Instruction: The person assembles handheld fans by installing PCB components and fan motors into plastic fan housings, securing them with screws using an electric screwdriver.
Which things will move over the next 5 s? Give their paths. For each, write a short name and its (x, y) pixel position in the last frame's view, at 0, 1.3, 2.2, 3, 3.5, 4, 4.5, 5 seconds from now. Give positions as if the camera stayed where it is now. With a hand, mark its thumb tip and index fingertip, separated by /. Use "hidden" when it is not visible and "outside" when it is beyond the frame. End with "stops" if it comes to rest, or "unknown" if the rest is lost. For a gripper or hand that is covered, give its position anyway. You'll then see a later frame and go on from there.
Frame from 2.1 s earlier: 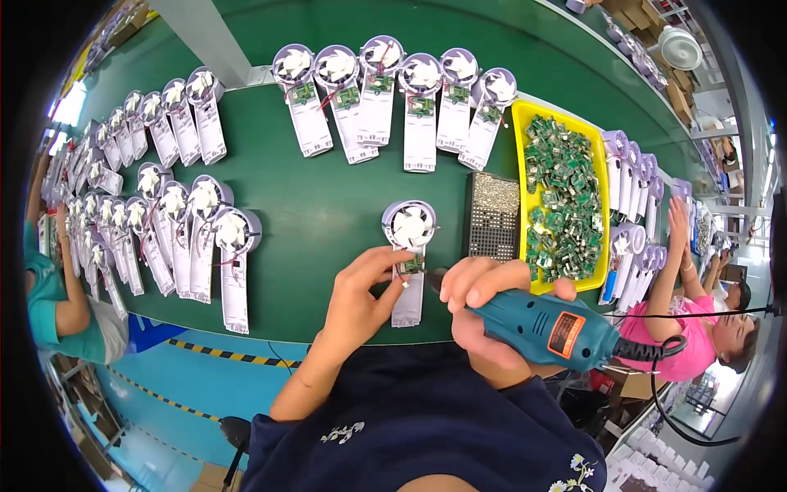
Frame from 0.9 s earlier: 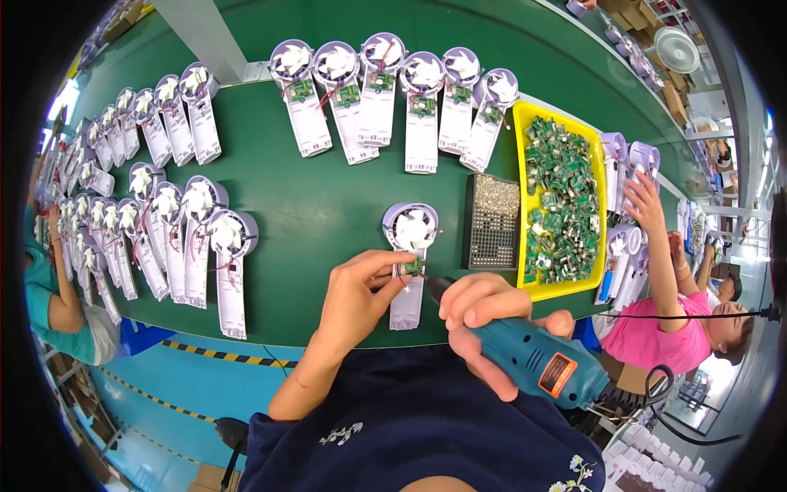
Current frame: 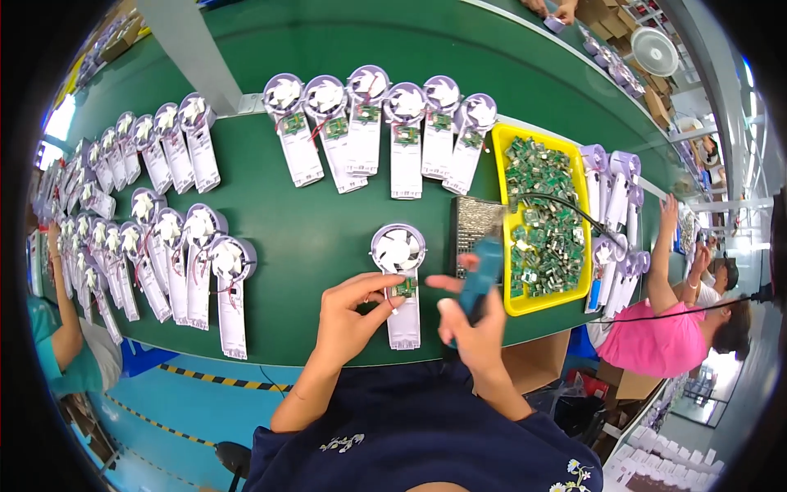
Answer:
teal electric screwdriver: (477, 283) (452, 282) (535, 344) (531, 351) (530, 350) (533, 355) (524, 348) (526, 349)
purple fan motor head with white blades: (398, 248) (401, 249) (415, 247) stops
left hand: (398, 299)/(400, 276) (403, 301)/(399, 275) (411, 295)/(410, 272) stops
right hand: (447, 302)/(470, 257) (422, 299)/(430, 269) (513, 393)/(587, 309) (508, 408)/(572, 318) (519, 410)/(577, 319) (513, 411)/(579, 324) (488, 408)/(571, 320) (493, 403)/(565, 313)

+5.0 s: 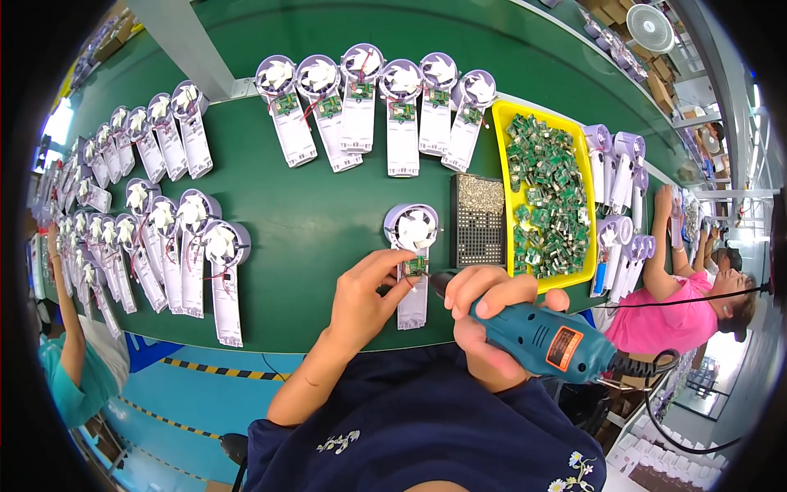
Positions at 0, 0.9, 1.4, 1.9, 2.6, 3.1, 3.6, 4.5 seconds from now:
teal electric screwdriver: (529, 332) (523, 338) (535, 345) (546, 337) (489, 248) (452, 245) (446, 250) (439, 234)
white fan housing with ring: (412, 279) (409, 281) (407, 283) (405, 285) (408, 283) (407, 285) (405, 284) (400, 261)
purple fan motor head with white blades: (413, 228) (416, 229) (417, 231) (417, 231) (406, 225) (406, 229) (402, 226) (397, 202)
small green circuit board: (416, 266) (413, 267) (411, 271) (409, 274) (407, 269) (406, 272) (404, 268) (400, 239)
left hand: (412, 278)/(410, 254) (399, 268)/(402, 254) (397, 269)/(390, 262) (396, 272)/(390, 267) (392, 267)/(385, 264) (392, 271)/(384, 265) (393, 272)/(381, 258) (395, 236)/(378, 226)
right hand: (494, 390)/(569, 293) (486, 393)/(567, 299) (506, 413)/(579, 312) (525, 406)/(598, 300) (441, 267)/(474, 217) (414, 267)/(431, 232) (411, 268)/(433, 241) (407, 242)/(411, 223)

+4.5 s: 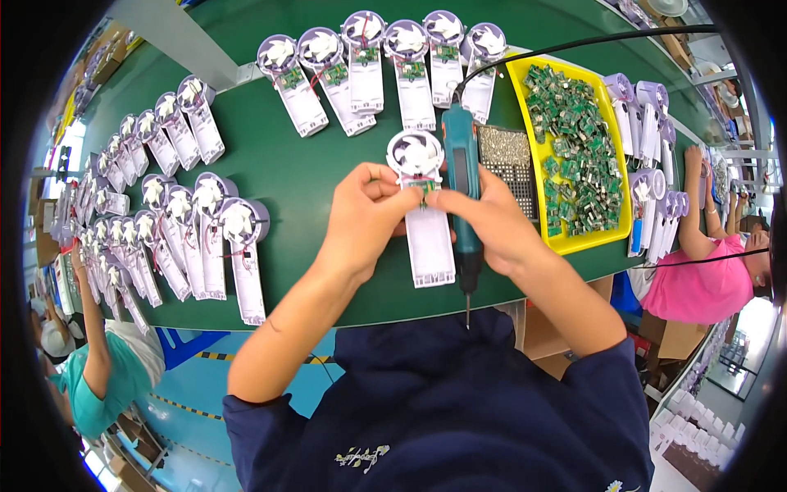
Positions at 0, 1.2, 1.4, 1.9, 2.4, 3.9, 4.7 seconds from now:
teal electric screwdriver: (464, 184) (483, 206) (481, 243) (478, 256) (483, 282) (466, 217) (454, 215)
white fan housing with ring: (425, 216) (444, 211) (456, 205) (454, 208) (444, 219) (422, 229) (411, 238)
purple fan motor head with white blades: (416, 154) hidden hidden hidden hidden hidden (399, 171)
small green circuit board: (423, 193) hidden hidden hidden hidden (418, 189) (411, 213)
left hand: (417, 190)/(399, 182) (409, 151)/(418, 156) (403, 148)/(418, 157) (404, 154)/(421, 164) (406, 161)/(433, 180) (406, 190)/(415, 184) (407, 222)/(387, 204)
right hand: (430, 194)/(433, 176) (428, 163)/(420, 167) (426, 155)/(420, 158) (422, 154)/(417, 157) (423, 153)/(414, 165) (416, 185)/(418, 169) (425, 221)/(422, 183)

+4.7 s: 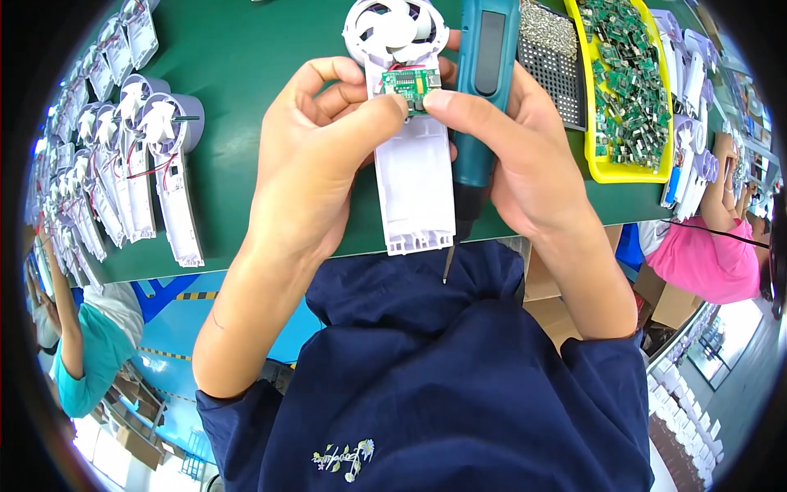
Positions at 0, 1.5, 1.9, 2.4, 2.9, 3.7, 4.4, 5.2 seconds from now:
teal electric screwdriver: (482, 98) (468, 94) (470, 98) (474, 106) (469, 107) (471, 104) (511, 61) (500, 38)
white fan housing with ring: (409, 129) (397, 152) (406, 157) (405, 163) (405, 162) (406, 164) (366, 149) (370, 150)
small green circuit board: (411, 90) (403, 132) (412, 139) (407, 144) (407, 147) (410, 148) (362, 131) (372, 134)
right hand: (436, 98)/(430, 51) (420, 144)/(442, 85) (423, 153)/(442, 80) (418, 165)/(439, 93) (417, 166)/(437, 91) (418, 166)/(433, 91) (470, 80)/(486, 47) (393, 161)/(374, 113)

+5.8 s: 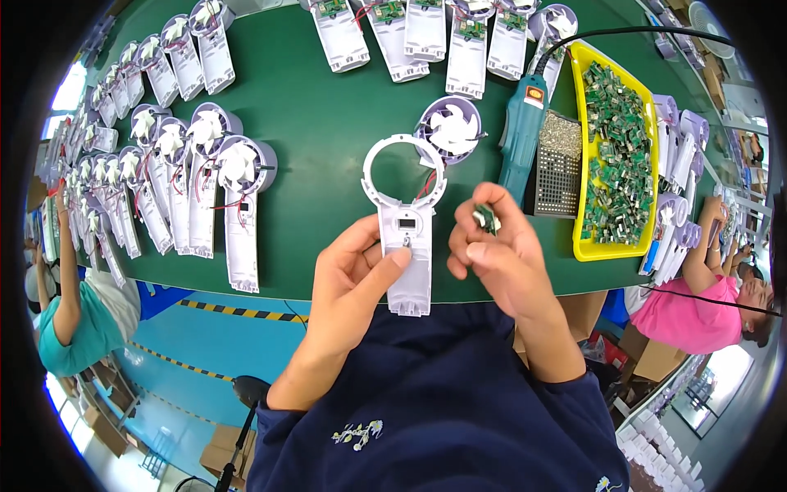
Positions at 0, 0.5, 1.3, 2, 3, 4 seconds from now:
white fan housing with ring: (406, 236) (406, 252) (383, 242) (382, 223) (388, 219) (386, 226)
small green circuit board: (486, 219) (468, 254) (478, 250) (472, 232) (476, 237) (496, 229)
left hand: (402, 252)/(405, 215) (401, 271)/(402, 229) (384, 257)/(394, 228) (382, 225)/(387, 204) (386, 229)/(391, 202) (368, 230)/(381, 206)
right hand: (470, 248)/(473, 193) (454, 274)/(457, 228) (512, 227)/(435, 220) (488, 235)/(447, 201) (486, 242)/(456, 199) (484, 241)/(488, 200)

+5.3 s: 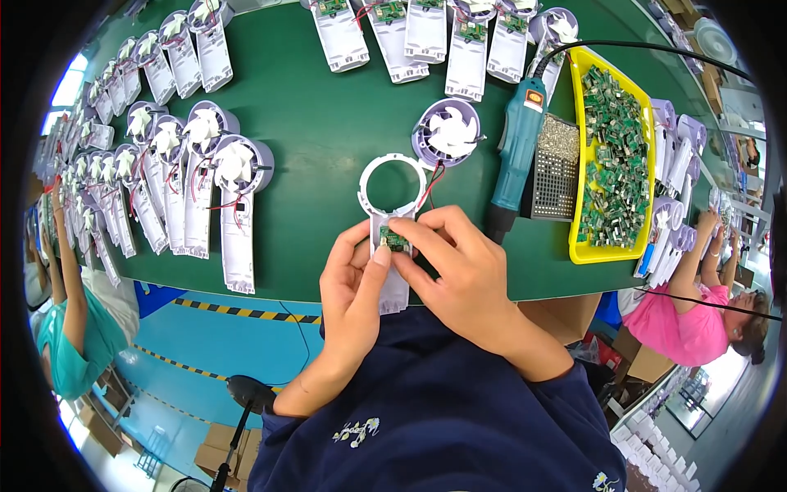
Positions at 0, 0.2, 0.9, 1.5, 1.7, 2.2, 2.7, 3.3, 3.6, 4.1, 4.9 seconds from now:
white fan housing with ring: (391, 239) (389, 241) (400, 254) (409, 261) (409, 258) (411, 255) (412, 262) (427, 285) (438, 322) (436, 332) (420, 304)
purple fan motor head with white blades: (448, 132) (448, 132) (448, 132) (448, 132) (448, 132) (448, 132) (448, 132) (454, 181) (448, 228) stops
small green circuit board: (395, 240) (393, 241) (405, 257) (413, 264) (413, 260) (416, 259) (416, 266) (432, 295) hidden hidden (421, 316)
left hand: (383, 248)/(383, 219) (380, 246)/(380, 223) (388, 258)/(388, 238) (395, 273)/(392, 248) (396, 269)/(392, 243) (412, 275)/(402, 238) (411, 279)/(400, 245) (418, 312)/(412, 279) (428, 342)/(423, 307) (430, 350)/(421, 313) (418, 320)/(408, 289)
right hand: (403, 254)/(400, 222) (400, 255)/(397, 226) (410, 269)/(436, 212) (413, 271)/(423, 226) (414, 266)/(422, 221) (421, 259)/(426, 217) (424, 285)/(427, 224) (435, 315)/(442, 230) (438, 341)/(449, 275) (438, 339)/(436, 289) (420, 322)/(428, 275)

